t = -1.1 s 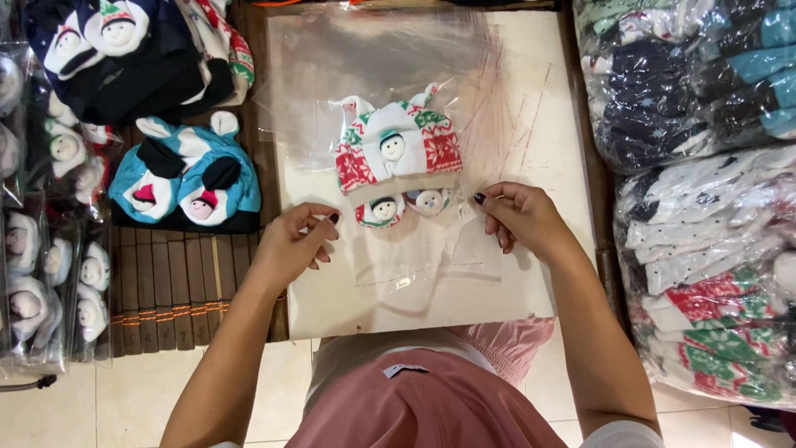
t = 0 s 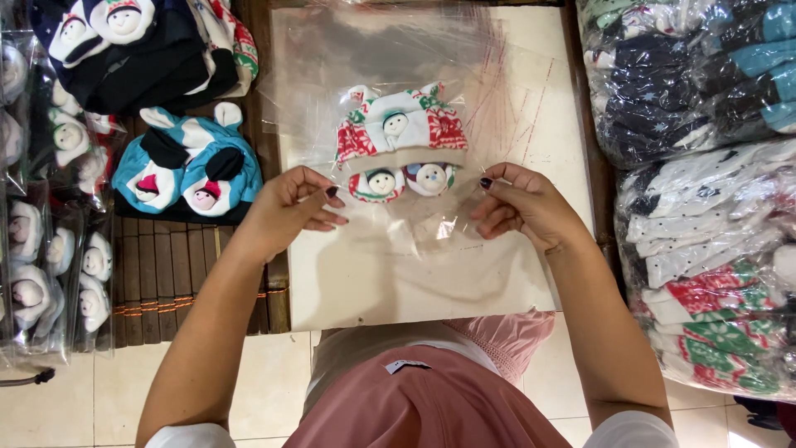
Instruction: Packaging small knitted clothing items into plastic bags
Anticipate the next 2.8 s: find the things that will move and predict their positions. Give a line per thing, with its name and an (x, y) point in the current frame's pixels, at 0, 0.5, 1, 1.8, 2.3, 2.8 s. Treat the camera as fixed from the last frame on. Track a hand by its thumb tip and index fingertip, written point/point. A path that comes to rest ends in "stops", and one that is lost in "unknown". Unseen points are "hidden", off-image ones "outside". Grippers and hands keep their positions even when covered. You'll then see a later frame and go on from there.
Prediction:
clear plastic bag with red, green and white knitted hat and booties: (402, 152) (400, 106) (405, 128) (403, 144) (399, 147) (400, 156)
left hand: (329, 194)/(333, 189) (309, 125)/(311, 116) (319, 142)/(322, 140) (338, 209)/(343, 201) (337, 204)/(343, 204) (343, 189)/(326, 174)
right hand: (486, 187)/(482, 183) (500, 130)/(500, 125) (511, 139)/(505, 133) (472, 182)/(478, 181) (478, 188)/(475, 188) (465, 191)/(465, 191)

